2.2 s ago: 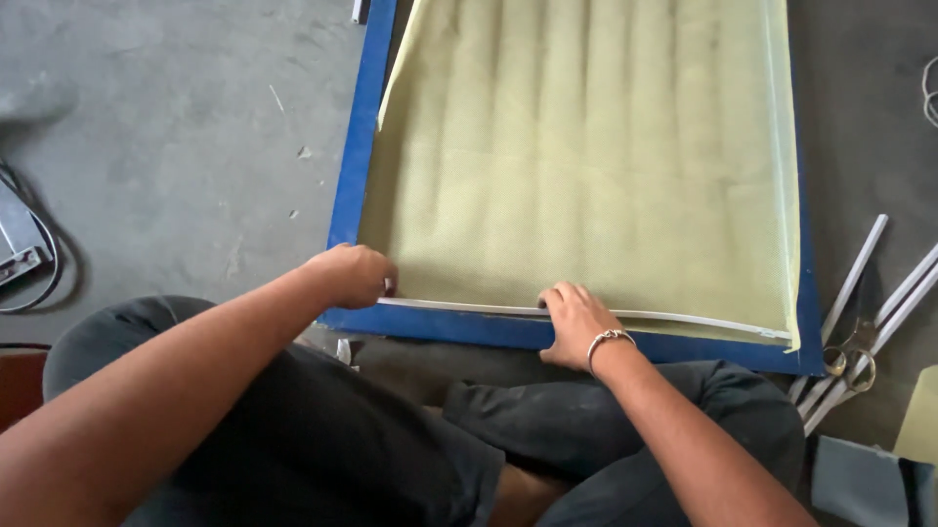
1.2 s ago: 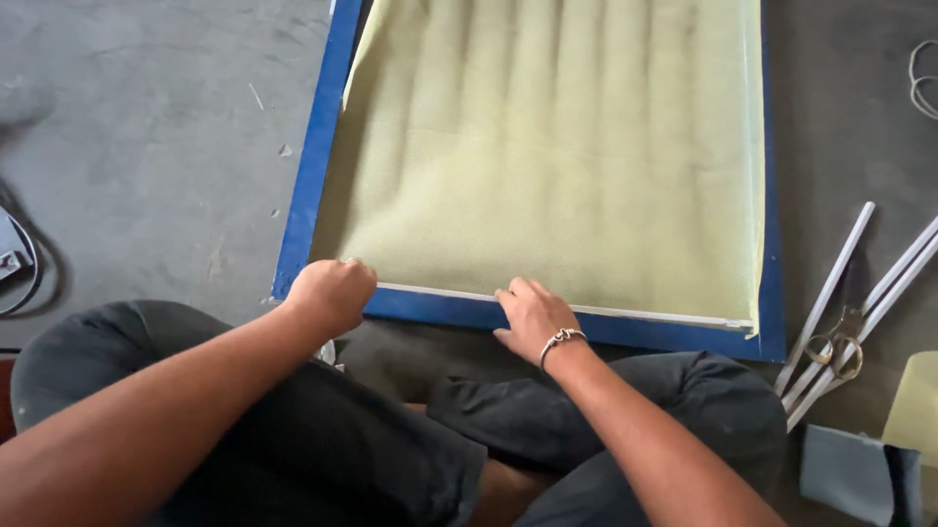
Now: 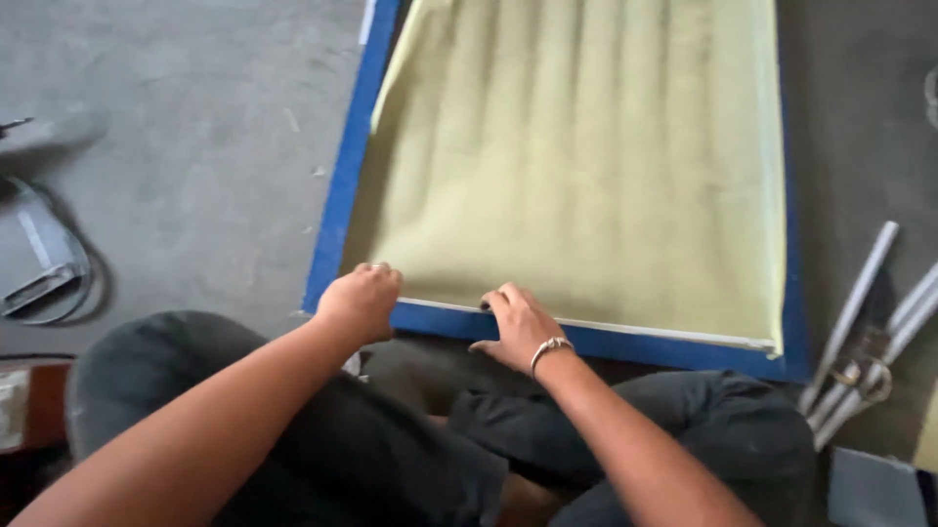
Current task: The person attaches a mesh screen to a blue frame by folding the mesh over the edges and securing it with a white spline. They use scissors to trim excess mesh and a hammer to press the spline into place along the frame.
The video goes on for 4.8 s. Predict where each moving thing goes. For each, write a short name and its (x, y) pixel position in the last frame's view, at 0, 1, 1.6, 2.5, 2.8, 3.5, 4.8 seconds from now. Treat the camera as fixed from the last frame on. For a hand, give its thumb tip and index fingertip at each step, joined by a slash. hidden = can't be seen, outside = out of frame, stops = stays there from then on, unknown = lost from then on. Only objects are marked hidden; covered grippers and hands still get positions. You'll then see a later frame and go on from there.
white spline strip: (564, 322) (462, 335) (463, 340) hidden hidden (533, 275) (533, 275)
metal try square: (40, 266) (40, 266) (40, 266) (40, 266) (40, 266) (40, 266) (541, 230)
left hand: (383, 327)/(386, 289) (613, 393)/(617, 341) (618, 399)/(618, 347) (502, 257)/(501, 239) (407, 246)/(405, 239) (235, 378)/(221, 370) (492, 275)/(484, 257)
right hand: (479, 347)/(489, 305) (721, 402)/(717, 349) (720, 407)/(724, 361) (650, 256)/(647, 258) unknown

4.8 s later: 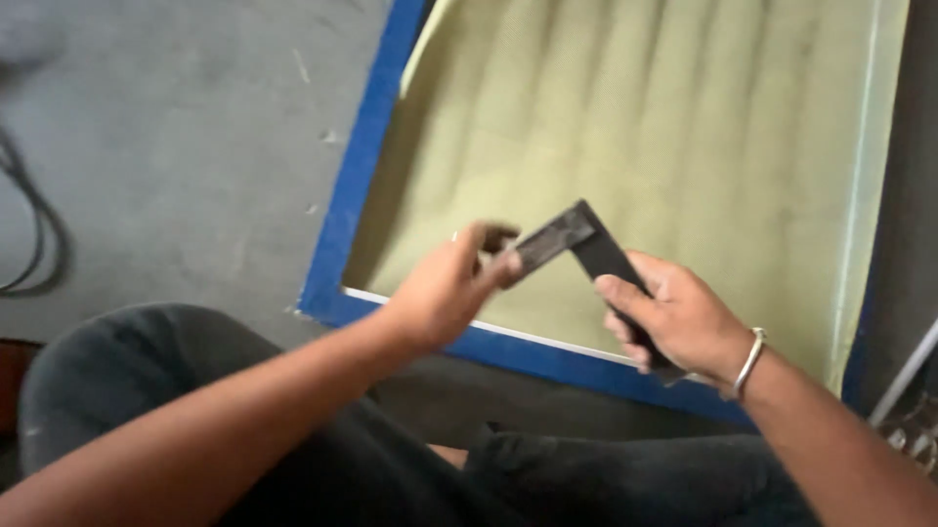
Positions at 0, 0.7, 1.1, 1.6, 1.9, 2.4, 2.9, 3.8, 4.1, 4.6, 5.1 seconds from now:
white spline strip: (579, 350) (563, 374) (549, 370) (548, 367) (536, 371) (531, 366) (510, 363) (466, 377) (459, 417) (462, 412) (459, 393)
metal try square: (589, 242) (559, 305) (567, 269) (602, 287) (599, 319) (692, 244) (711, 232) (781, 288) (825, 333) (751, 281) (686, 332)
left hand: (516, 276)/(505, 251) (476, 403)/(471, 351) (473, 402)/(468, 353) (523, 407)/(512, 352) (512, 410)/(497, 361) (533, 412)/(523, 360) (546, 418)/(538, 368) (573, 445)/(569, 385) (566, 481)/(563, 415) (572, 479)/(577, 415) (567, 466)/(573, 401)
right hand: (598, 282)/(596, 291) (593, 299)/(612, 310) (589, 307)/(605, 315) (634, 300)/(646, 314) (630, 323)/(650, 327) (691, 292)/(706, 315) (673, 296)/(692, 311) (774, 336)/(775, 358) (808, 393)/(805, 407) (717, 373)/(741, 385) (719, 381)/(751, 392)

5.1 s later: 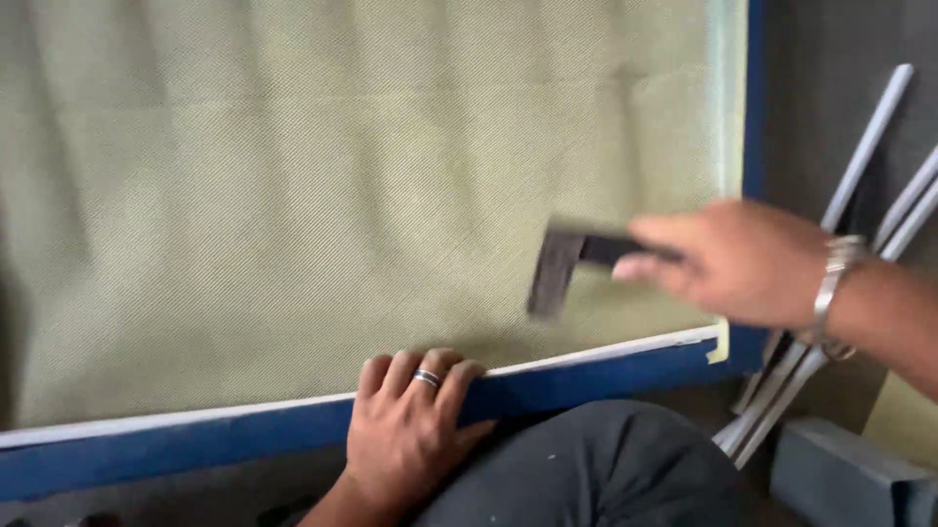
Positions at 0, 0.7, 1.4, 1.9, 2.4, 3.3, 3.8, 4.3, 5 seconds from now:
white spline strip: (352, 395) (361, 386) (354, 378) (357, 377) (415, 355) (431, 351) (417, 358) stops
metal try square: (575, 249) (613, 282) (696, 270) (716, 166) (565, 187) (334, 190) (292, 274) (244, 290) (309, 237)
left hand: (491, 429)/(476, 363) (509, 417)/(509, 358) (496, 407)/(495, 351) (497, 405)/(497, 350) (397, 407)/(403, 337) (233, 417)/(200, 355) (163, 221)/(81, 153) (156, 213)/(98, 146) (143, 190)/(114, 138)
right hand: (633, 282)/(672, 280) (665, 284)/(703, 281) (731, 264)/(788, 281) (768, 252)/(818, 266) (607, 251)/(603, 229) (384, 235)/(411, 245) (342, 268)/(360, 268) (292, 256)/(308, 259) (353, 279)/(376, 287)

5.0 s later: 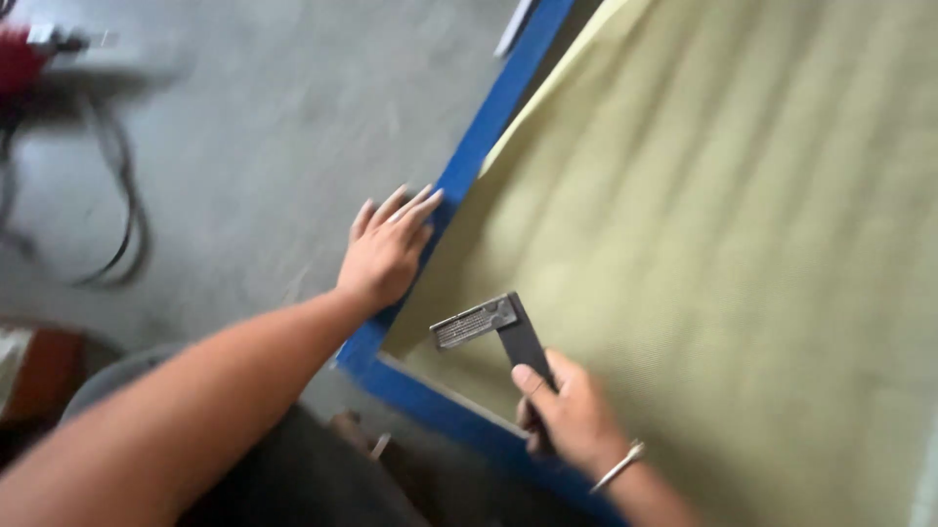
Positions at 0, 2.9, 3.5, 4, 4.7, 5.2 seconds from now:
blue rectangular frame: (484, 436) (475, 176) (516, 82) (476, 60) (432, 127) (448, 222)
yellow mesh sheet: (718, 205) (718, 205) (733, 183) (726, 175) (643, 70) (620, 90)
left hand: (429, 230)/(436, 193) (176, 252)/(152, 242) (459, 207)/(438, 170) (428, 202)/(410, 177) (568, 277)/(486, 272) (527, 301)/(530, 260)
right hand: (520, 371)/(528, 388) (508, 327)/(493, 320) unknown

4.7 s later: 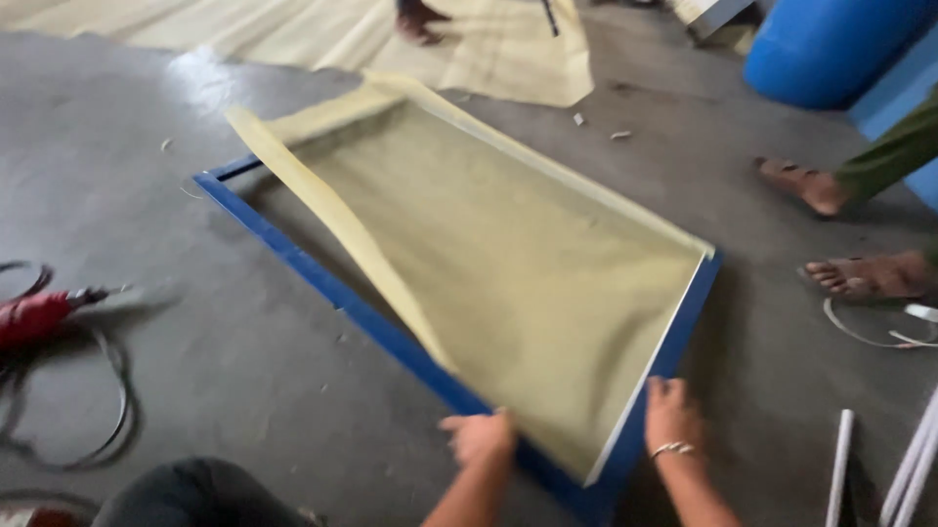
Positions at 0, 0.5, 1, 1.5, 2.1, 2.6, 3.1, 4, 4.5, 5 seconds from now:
blue rectangular frame: (359, 312) (384, 378) (329, 420) (370, 444) (370, 444) (370, 434) (404, 449) stops
yellow mesh sheet: (491, 242) (468, 252) (437, 278) (449, 290) (452, 302) (446, 282) (450, 289) (451, 303) (448, 290) (445, 290)
left hand: (502, 408)/(431, 428) (471, 435)/(463, 397) (415, 477)/(411, 416) (513, 462)/(515, 460) (523, 472)/(518, 464) (521, 512)/(522, 469) (515, 450)/(519, 448) (511, 463)/(522, 454) (512, 456)/(523, 460) (510, 499)/(521, 461)
right hand: (643, 397)/(650, 382) (582, 462)/(591, 428) (581, 499)/(582, 477) (556, 489)/(554, 477) (552, 499)/(558, 479) (553, 522)/(557, 475) (573, 480)/(579, 452) (558, 485)/(545, 473) (547, 470)/(548, 458) (547, 480)/(541, 465)

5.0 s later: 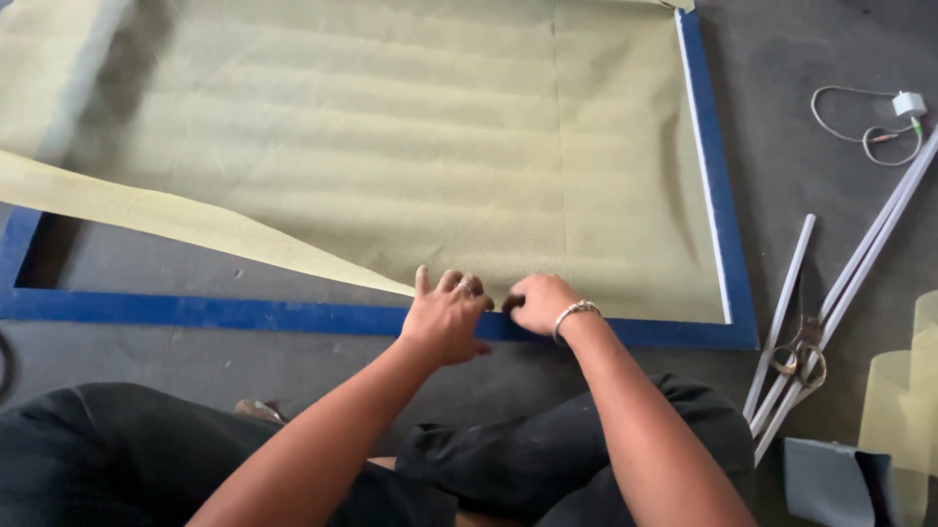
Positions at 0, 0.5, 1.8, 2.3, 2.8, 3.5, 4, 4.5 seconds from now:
blue rectangular frame: (366, 319) (366, 319) (400, 297) (372, 311) (383, 311) (373, 311) (356, 310) (442, 305)
yellow mesh sheet: (381, 139) (384, 134) (474, 116) (412, 142) (389, 139) (391, 142) (386, 130) (386, 119)
left hand: (479, 338)/(486, 304) (467, 322)/(474, 295) (501, 295)/(505, 273) (486, 334)/(474, 294) (463, 318)/(462, 287) (459, 330)/(445, 293) (429, 327)/(432, 290) (414, 310)/(419, 293)
right hand: (513, 316)/(507, 304) (510, 317)/(510, 298) (529, 298)/(531, 273) (502, 326)/(509, 292) (498, 325)/(498, 285) (477, 326)/(485, 292) (478, 328)/(493, 289) (484, 327)/(502, 289)

